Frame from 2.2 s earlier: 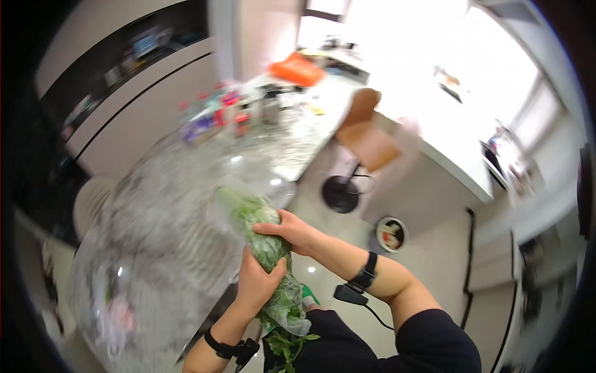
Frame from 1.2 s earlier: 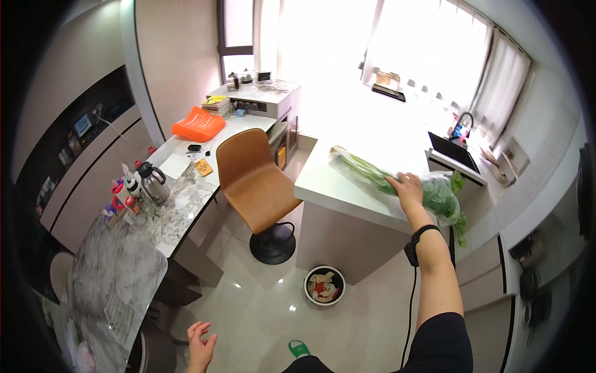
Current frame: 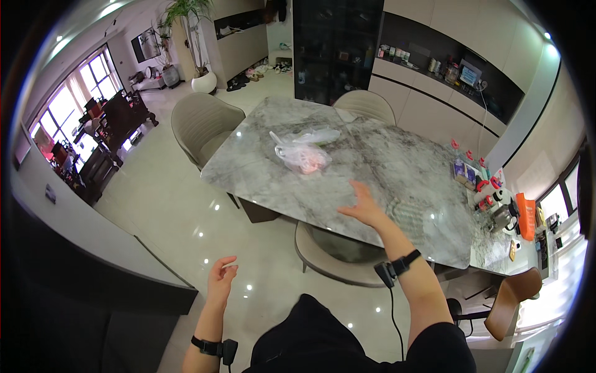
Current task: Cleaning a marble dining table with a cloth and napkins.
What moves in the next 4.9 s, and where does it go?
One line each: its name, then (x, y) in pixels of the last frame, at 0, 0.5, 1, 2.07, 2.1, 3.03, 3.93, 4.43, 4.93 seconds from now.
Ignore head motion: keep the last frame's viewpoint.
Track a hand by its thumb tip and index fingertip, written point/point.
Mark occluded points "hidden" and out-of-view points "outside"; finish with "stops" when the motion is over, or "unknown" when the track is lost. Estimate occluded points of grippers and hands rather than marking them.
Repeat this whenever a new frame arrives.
left hand: (237, 268)/(235, 259) (215, 230)/(217, 226) (216, 199)/(219, 197) outside outside unknown
right hand: (341, 209)/(350, 180) (291, 172)/(296, 142) (328, 138)/(327, 144) unknown

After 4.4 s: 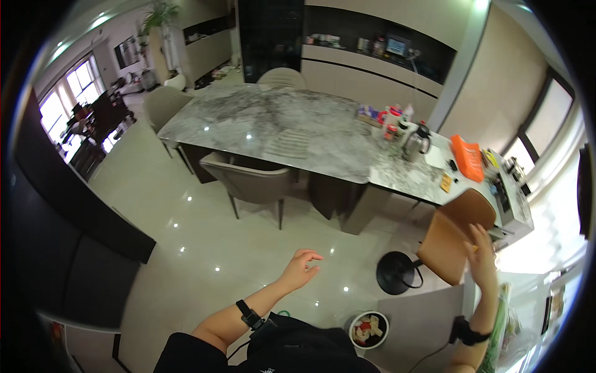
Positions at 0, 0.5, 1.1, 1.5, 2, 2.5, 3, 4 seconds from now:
gray-green striped cloth: (288, 144) (288, 144) (292, 153) (257, 150) (199, 135) (283, 142) (213, 123) (221, 107)
left hand: (319, 270)/(322, 260) (214, 224)/(214, 216) (190, 184)/(192, 180) (173, 166)/(175, 163) (154, 162)/(156, 160) (173, 146)/(177, 137) (181, 141)/(180, 127) (180, 140)/(179, 127)
right hand: (470, 251)/(477, 230) (285, 156)/(296, 148) (276, 161)/(288, 154) (241, 157)/(254, 151) (189, 148)/(196, 140) (276, 145)/(288, 145) (204, 134)/(207, 128) (219, 113)/(220, 110)

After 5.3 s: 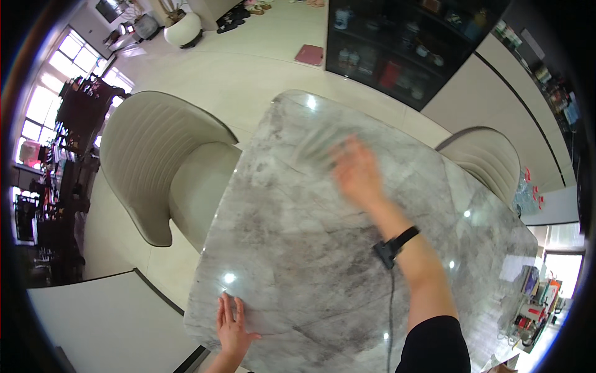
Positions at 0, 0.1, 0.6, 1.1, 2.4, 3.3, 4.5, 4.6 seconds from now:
gray-green striped cloth: (331, 154) (393, 124) (274, 139) (237, 280) (401, 367) (401, 264) (252, 329) (262, 332)
left hand: (260, 338)/(238, 299) (261, 338)/(240, 299) (264, 339)/(244, 301) (252, 339)/(236, 315) (209, 303)/(200, 280) (195, 311)/(184, 278) stops
right hand: (340, 174)/(338, 152) (366, 140)/(371, 121) (259, 169)/(252, 151) (244, 309)/(228, 295) (378, 362)/(394, 359) (388, 284)/(405, 269) (254, 357)/(247, 344) (261, 359)/(256, 346)

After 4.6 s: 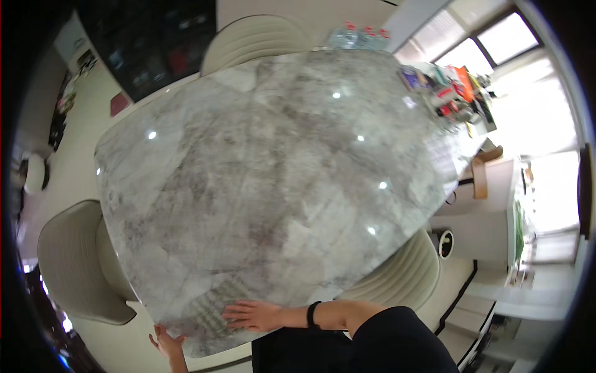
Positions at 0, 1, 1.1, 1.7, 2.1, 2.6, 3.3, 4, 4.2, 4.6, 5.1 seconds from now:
gray-green striped cloth: (219, 308) (369, 334) (403, 330) (466, 314) (493, 276) (519, 232) hidden hidden hidden hidden hidden
beige paper napkin: hidden hidden hidden hidden hidden hidden hidden (402, 73) (409, 71) (430, 66) (422, 136)
left hand: (186, 342)/(159, 326) (352, 322)/(362, 302) (376, 322)/(389, 303) (461, 309)/(462, 305) (492, 280)/(492, 272) (468, 228)/(465, 224) (419, 251)/(415, 250) (385, 307)/(380, 327) (381, 310)/(372, 331) (366, 325)/(354, 345) (371, 279)/(365, 271)
right hand: (245, 329)/(227, 322) (382, 326)/(375, 320) (410, 327)/(404, 322) (474, 317)/(477, 312) (490, 279)/(496, 269) (516, 233)/(523, 225) (474, 161)/(471, 152) (400, 94)/(400, 81) (412, 68)/(413, 63) (434, 84)/(435, 80) (426, 148)/(423, 137)

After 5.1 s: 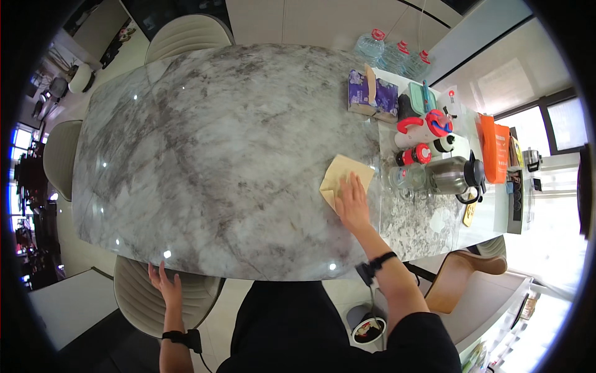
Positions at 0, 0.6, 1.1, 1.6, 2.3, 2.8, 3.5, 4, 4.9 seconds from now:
beige paper napkin: (346, 180) (359, 251) (375, 168) (322, 163) (346, 118) (219, 263) (353, 69) (197, 239) (219, 82)
left hand: (174, 278)/(161, 262) (185, 257)/(183, 240) (198, 249)/(197, 230) (204, 255)/(200, 236) (199, 270)/(183, 247) (190, 273)/(170, 273) (208, 279)/(183, 284) (208, 283)/(182, 286) (214, 279)/(186, 283)
right hand: (339, 199)/(344, 181) (342, 257)/(360, 243) (358, 170)/(375, 158) (312, 182)/(314, 160) (329, 128)/(340, 110) (232, 272)/(215, 267) (332, 75)/(345, 65) (210, 254)/(185, 237) (213, 102)/(213, 81)

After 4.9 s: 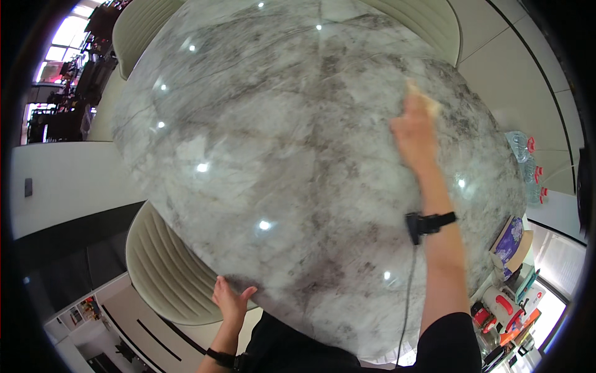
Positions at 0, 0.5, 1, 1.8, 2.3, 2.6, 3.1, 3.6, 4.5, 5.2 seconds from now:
beige paper napkin: (421, 103) (230, 268) (344, 164) (174, 193) (451, 101) (373, 30) (133, 161) (384, 30) (138, 160) (311, 279)
left hand: (255, 291)/(220, 275) (154, 253)/(140, 244) (143, 245)/(137, 246) (129, 234)/(127, 234) (128, 243)/(126, 243) (127, 245)/(124, 248) (127, 245)/(123, 246) (128, 245)/(123, 247) (128, 233)/(124, 234) (193, 266)/(184, 239)
right hand: (397, 121)/(415, 94) (238, 295)/(223, 271) (316, 189)/(335, 160) (183, 214)/(177, 187) (430, 100)/(453, 102) (355, 46)/(372, 29) (142, 178)/(136, 151) (359, 34)/(383, 30) (141, 187)/(138, 163) (280, 291)/(309, 283)

